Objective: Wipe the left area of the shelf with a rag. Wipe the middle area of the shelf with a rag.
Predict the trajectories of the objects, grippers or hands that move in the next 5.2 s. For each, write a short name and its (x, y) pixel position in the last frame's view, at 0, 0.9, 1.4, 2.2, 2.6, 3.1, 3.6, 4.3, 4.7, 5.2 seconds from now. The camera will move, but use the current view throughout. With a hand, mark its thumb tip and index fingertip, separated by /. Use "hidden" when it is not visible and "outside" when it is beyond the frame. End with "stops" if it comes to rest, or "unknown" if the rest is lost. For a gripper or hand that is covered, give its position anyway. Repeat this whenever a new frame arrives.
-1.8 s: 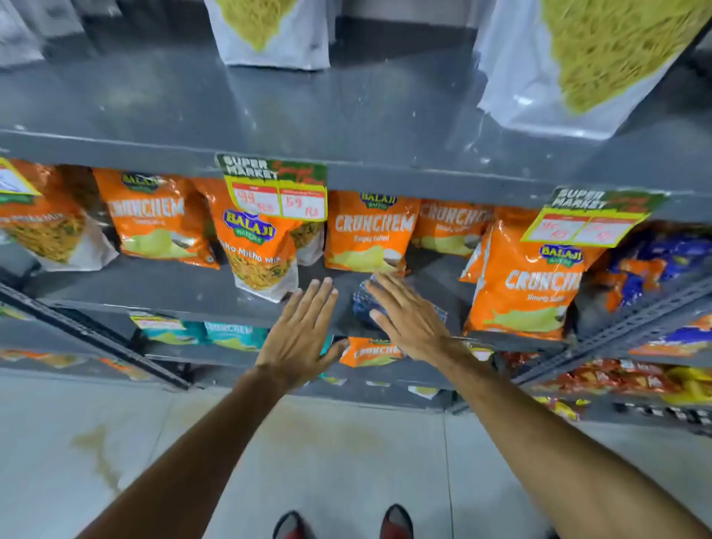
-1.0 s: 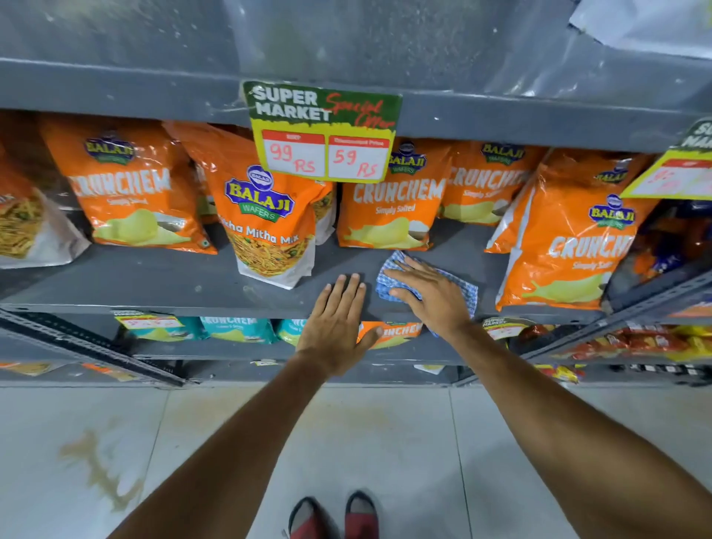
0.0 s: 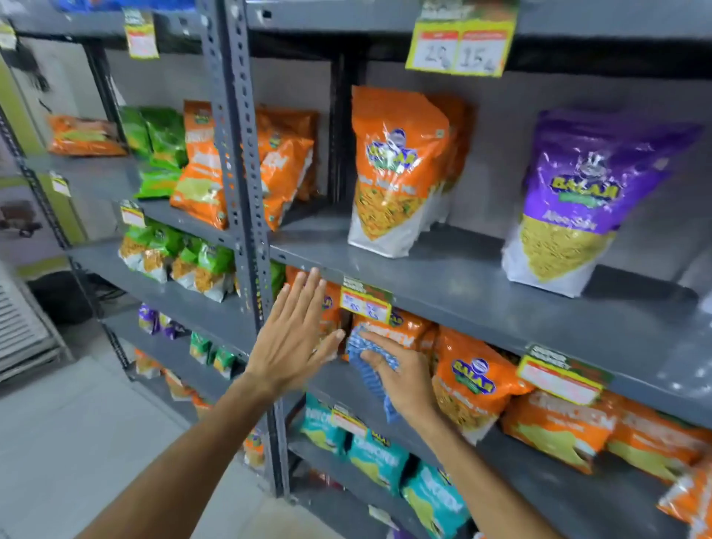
blue checkered rag: (370, 365) (344, 206) (339, 225) (341, 216) (336, 223) (312, 257) (307, 250) (405, 285) (477, 248) (459, 251)
left hand: (340, 329)/(318, 280) (275, 176)/(257, 134) (274, 177)/(255, 136) (272, 176)/(254, 136) (273, 177)/(255, 136) (273, 177)/(254, 135) (267, 183)/(259, 144) (341, 262)/(332, 234) stops
right hand: (363, 353)/(360, 336) (345, 178)/(355, 177) (328, 205)/(334, 209) (338, 195)/(345, 193) (295, 213)/(295, 219) (312, 244)/(300, 237) (288, 242)/(292, 231) (387, 274)/(381, 257) (472, 217)/(474, 205) (449, 222)/(449, 220)

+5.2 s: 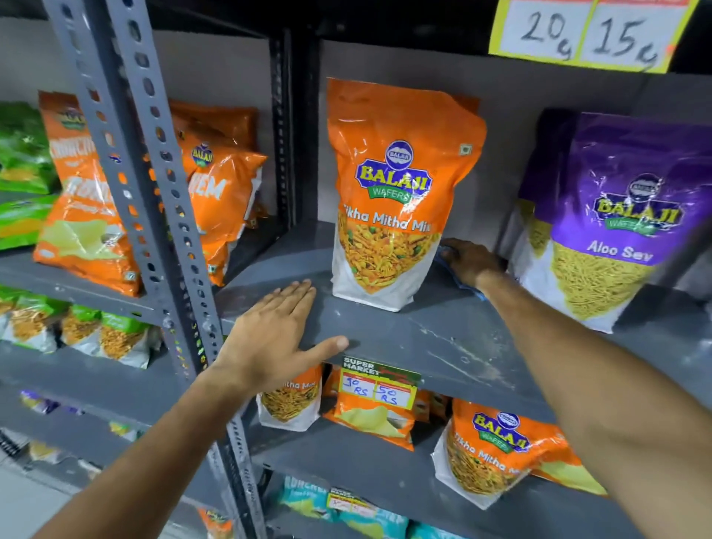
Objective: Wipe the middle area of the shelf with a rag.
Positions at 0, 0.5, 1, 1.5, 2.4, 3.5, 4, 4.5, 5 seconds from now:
blue checkered rag: (458, 278) (465, 305) (494, 350) (458, 353) (423, 389) (488, 381) (584, 407) (584, 405) (661, 395)
left hand: (341, 338)/(310, 281) (342, 341)/(311, 286) (342, 343)/(310, 286) (342, 343)/(311, 286) (341, 343)/(310, 286) (405, 389)/(383, 319) (540, 416)/(481, 318) (529, 413)/(480, 322) (535, 410)/(482, 320)
right hand: (444, 246)/(440, 240) (446, 291)/(435, 276) (491, 320)/(478, 296) (426, 326)/(415, 305) (397, 350)/(384, 324) (464, 347)/(461, 318) (560, 366)/(552, 335) (560, 366)/(552, 336) (658, 348)/(660, 315)

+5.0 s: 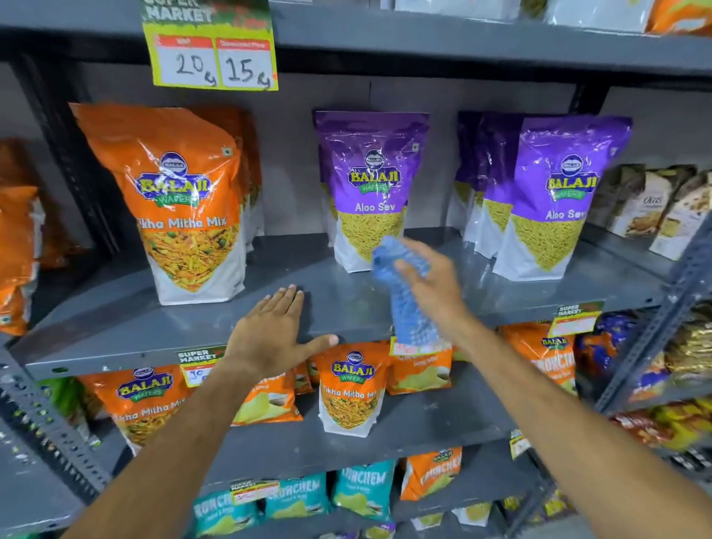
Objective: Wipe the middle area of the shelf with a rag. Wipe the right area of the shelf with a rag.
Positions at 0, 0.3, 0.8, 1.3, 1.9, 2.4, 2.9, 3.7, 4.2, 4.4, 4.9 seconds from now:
blue checkered rag: (406, 295) (451, 246) (430, 248) (440, 271) (464, 295) (416, 313) (400, 317) (348, 288) (439, 291) (441, 301) (400, 317)
right hand: (397, 265)/(394, 243) (450, 218)/(455, 210) (405, 224)/(406, 228) (421, 254)/(418, 250) (445, 266)/(438, 253) (391, 286)/(378, 272) (374, 291)/(358, 279) (327, 287)/(311, 274) (418, 267)/(406, 249) (408, 283)/(403, 267) (377, 297)/(359, 281)

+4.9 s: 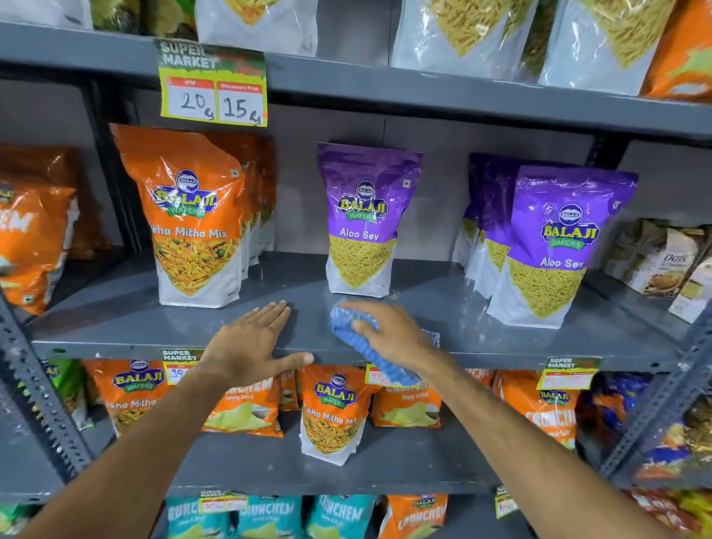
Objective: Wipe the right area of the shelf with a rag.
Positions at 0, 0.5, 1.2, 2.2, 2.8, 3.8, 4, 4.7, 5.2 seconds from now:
blue checkered rag: (376, 345) (438, 286) (430, 284) (412, 327) (384, 332) (544, 359) (598, 362) (554, 278) (583, 298)
left hand: (310, 353)/(288, 300) (308, 351)/(290, 298) (309, 351)/(291, 296) (308, 354)/(288, 300) (308, 354)/(288, 300) (525, 354)/(458, 306) (536, 355)/(470, 308) (542, 355)/(476, 303) (540, 357)/(479, 306)
right hand: (356, 322)/(341, 304) (416, 271)/(416, 257) (420, 273)/(400, 268) (389, 326)/(368, 312) (353, 326)/(344, 312) (518, 348)/(500, 329) (583, 334)/(568, 320) (543, 251)/(538, 253) (545, 270)/(536, 275)

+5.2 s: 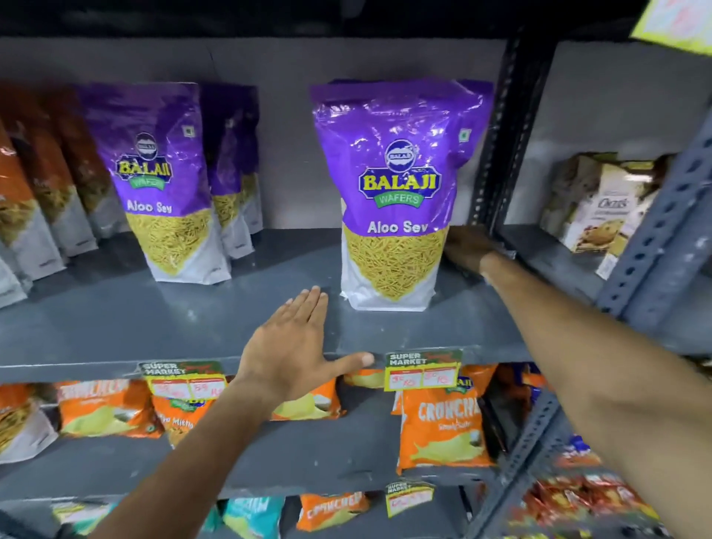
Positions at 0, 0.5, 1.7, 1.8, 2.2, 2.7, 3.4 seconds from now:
blue checkered rag: (481, 264) (490, 307) (411, 379) (377, 377) (242, 367) (274, 467) (332, 450)
left hand: (368, 355)/(322, 287) (367, 357)/(321, 289) (312, 390)/(286, 301) (273, 399)/(255, 305) (162, 431)/(133, 344) (209, 535)/(184, 464) (294, 492)/(270, 450)
right hand: (432, 233)/(430, 238) (461, 289)/(453, 276) (375, 354)/(370, 315) (343, 351)/(335, 316) (200, 355)/(181, 328) (249, 478)/(227, 457) (307, 463)/(302, 440)

